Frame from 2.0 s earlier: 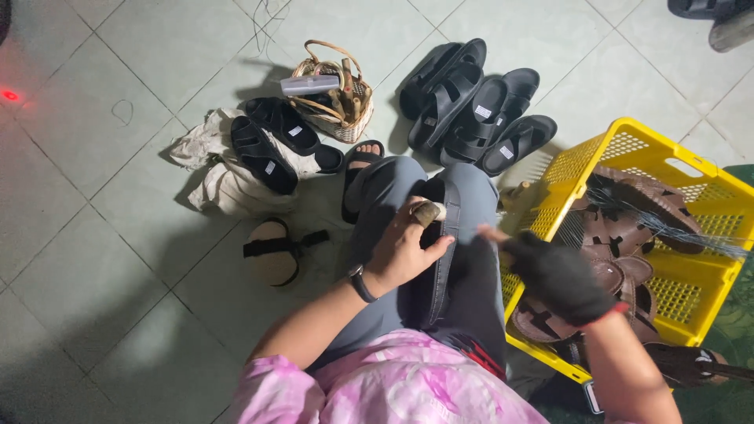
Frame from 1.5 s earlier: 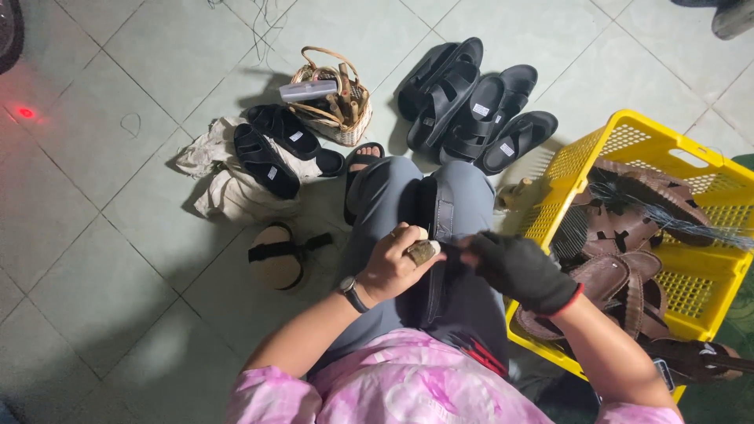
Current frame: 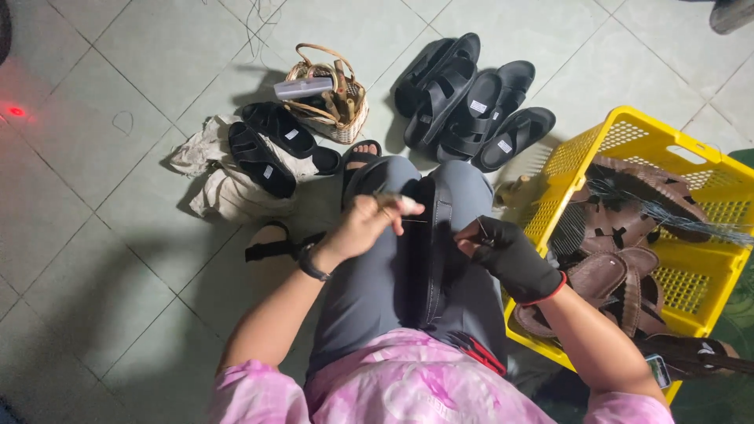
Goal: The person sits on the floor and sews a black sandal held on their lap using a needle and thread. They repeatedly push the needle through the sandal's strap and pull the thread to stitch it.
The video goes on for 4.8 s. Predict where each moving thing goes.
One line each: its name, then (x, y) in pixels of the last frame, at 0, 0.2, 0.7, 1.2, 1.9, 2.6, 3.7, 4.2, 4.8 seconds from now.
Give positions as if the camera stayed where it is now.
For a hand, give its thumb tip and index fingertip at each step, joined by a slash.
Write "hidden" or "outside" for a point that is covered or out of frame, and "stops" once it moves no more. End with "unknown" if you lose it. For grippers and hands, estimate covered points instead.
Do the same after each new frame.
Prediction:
black sandal: (431, 252) (430, 253) (433, 252) (431, 252) (430, 256) (430, 255) (440, 258) (436, 257) (435, 275)
sewing awl needle: (456, 233) (458, 232) (466, 222) (450, 219) (449, 225) (441, 221) (501, 221) (491, 238) (476, 227)
left hand: (403, 205)/(414, 208) (434, 244)/(417, 214) (365, 190)/(354, 209) (445, 249)/(429, 194) (441, 244)/(430, 208) (424, 218)/(418, 205) (446, 235)/(456, 223) (450, 227)/(432, 240) (473, 262)/(463, 258)
right hand: (458, 248)/(457, 239) (452, 238)/(454, 230) (471, 240)/(465, 213) (469, 244)/(451, 214) (463, 252)/(456, 233) (447, 241)/(449, 215) (519, 265)/(496, 216) (486, 255)/(486, 229) (455, 264)/(451, 251)

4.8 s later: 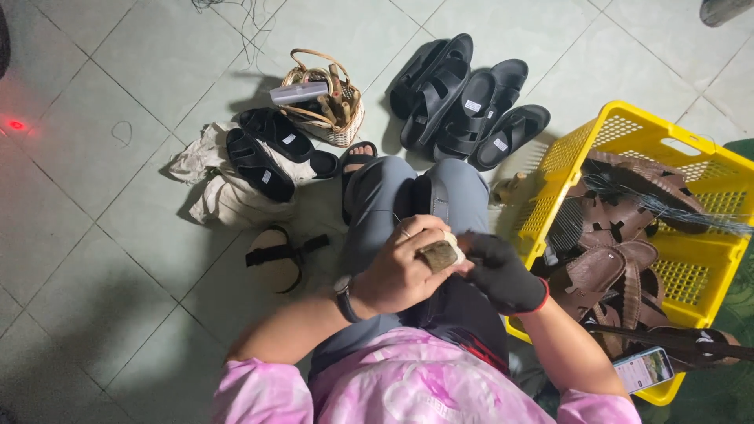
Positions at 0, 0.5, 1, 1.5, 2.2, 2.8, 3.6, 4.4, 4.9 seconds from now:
black sandal: (429, 273) (431, 252) (429, 250) (427, 248) (428, 251) stops
sewing awl needle: (469, 224) (456, 215) (457, 226) (453, 202) (445, 212) (442, 215) (445, 214) (447, 214) (441, 216)
left hand: (465, 259)/(455, 254) (428, 230)/(408, 245) (422, 216)/(413, 218) (411, 217)/(393, 205) (439, 241)/(423, 182) (432, 244)/(424, 190) (431, 238)/(415, 227) (425, 228)/(407, 201) (419, 217)/(414, 202)
right hand: (450, 262)/(446, 250) (445, 243)/(448, 188) (448, 233)/(451, 232) (446, 233)/(448, 213) (465, 234)/(446, 205) (471, 246)/(452, 218) (456, 237)/(457, 218) (449, 233)/(450, 208) (447, 233)/(443, 209)

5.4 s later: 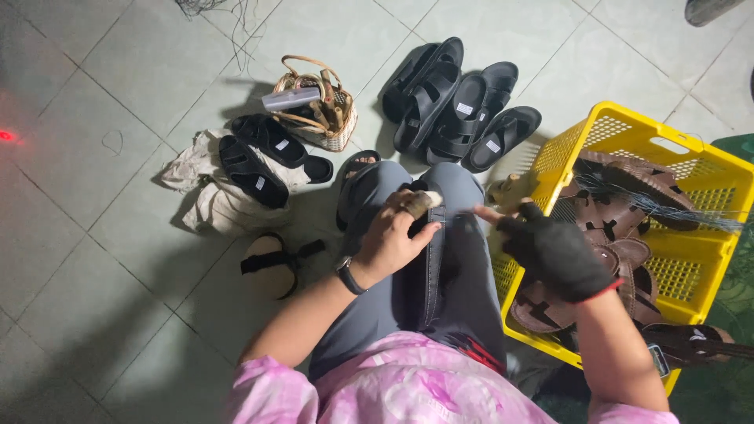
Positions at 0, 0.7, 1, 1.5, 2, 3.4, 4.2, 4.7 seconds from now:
sewing awl needle: (469, 212) (490, 207) (458, 195) (455, 210) (448, 224) (437, 211) (436, 212) (431, 216)
left hand: (440, 224)/(431, 202) (438, 238)/(425, 235) (432, 242)/(399, 228) (377, 189)/(404, 206) (427, 234)/(405, 218) (432, 243)/(418, 184) (432, 246)/(419, 189) (437, 253)/(421, 193)
right hand: (508, 248)/(481, 209) (509, 221)/(500, 208) (455, 223)/(455, 187) (454, 236)/(454, 229) (453, 234)/(444, 230) (459, 236)/(439, 205) (465, 239)/(443, 205) (446, 233)/(437, 213)

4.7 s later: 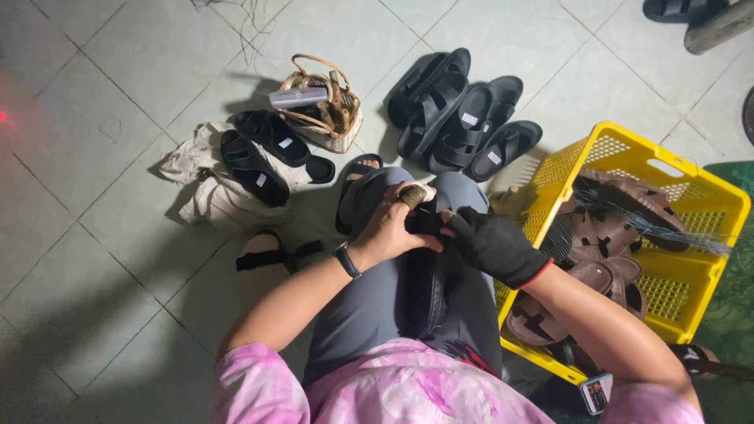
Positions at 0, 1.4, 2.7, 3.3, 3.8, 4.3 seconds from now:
sewing awl needle: (441, 217) (461, 236) (463, 215) (462, 207) (453, 213) (451, 209)
left hand: (444, 254)/(432, 193) (456, 227)/(439, 232) (432, 228)/(410, 212) (378, 202)/(386, 165) (442, 246)/(433, 196) (443, 245)/(433, 187)
right hand: (454, 234)/(447, 214) (476, 258)/(477, 247) (453, 220)/(454, 216) (474, 234)/(467, 198) (478, 247)/(463, 215) (474, 236)/(461, 211)

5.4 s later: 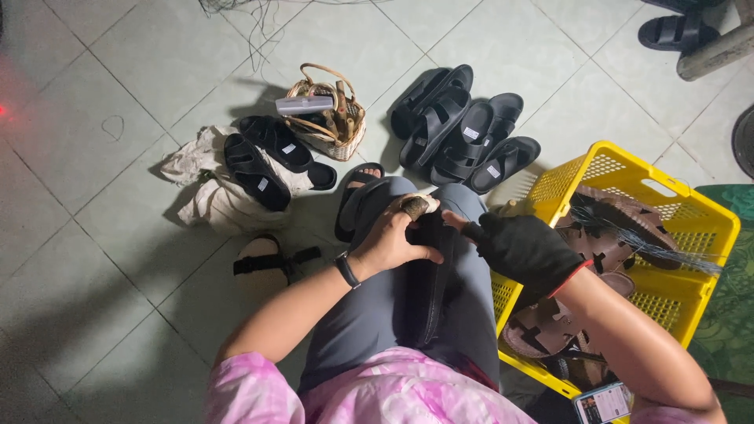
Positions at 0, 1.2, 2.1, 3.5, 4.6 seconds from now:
sewing awl needle: (445, 217) (446, 210) (490, 218) (460, 221) (456, 214)
left hand: (442, 264)/(437, 204) (422, 238)/(414, 222) (446, 227)/(450, 209) (434, 231)/(406, 247) (429, 237)/(395, 221)
right hand: (483, 242)/(446, 210) (461, 236)/(463, 220) (529, 254)/(516, 239) (461, 234)/(460, 215) (445, 218)/(447, 215)

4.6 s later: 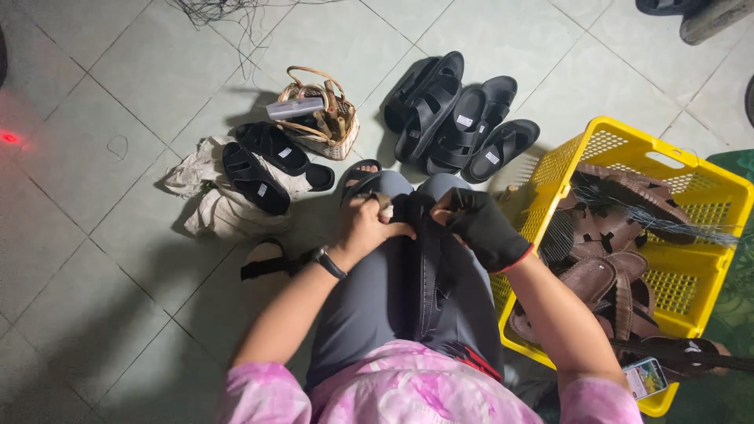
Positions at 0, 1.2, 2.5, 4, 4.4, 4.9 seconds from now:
sewing awl needle: (443, 210) (436, 221) (425, 220) (450, 254) (448, 250) (456, 245)
left hand: (419, 235)/(384, 222) (432, 253)/(423, 194) (413, 231)/(402, 217) (427, 242)/(419, 219) (425, 241)/(418, 219) (425, 243)/(420, 226)
right hand: (433, 215)/(434, 212) (463, 248)/(458, 232) (442, 236)/(439, 216) (441, 266)/(450, 280) (448, 257)/(443, 264) (441, 258)/(438, 259)

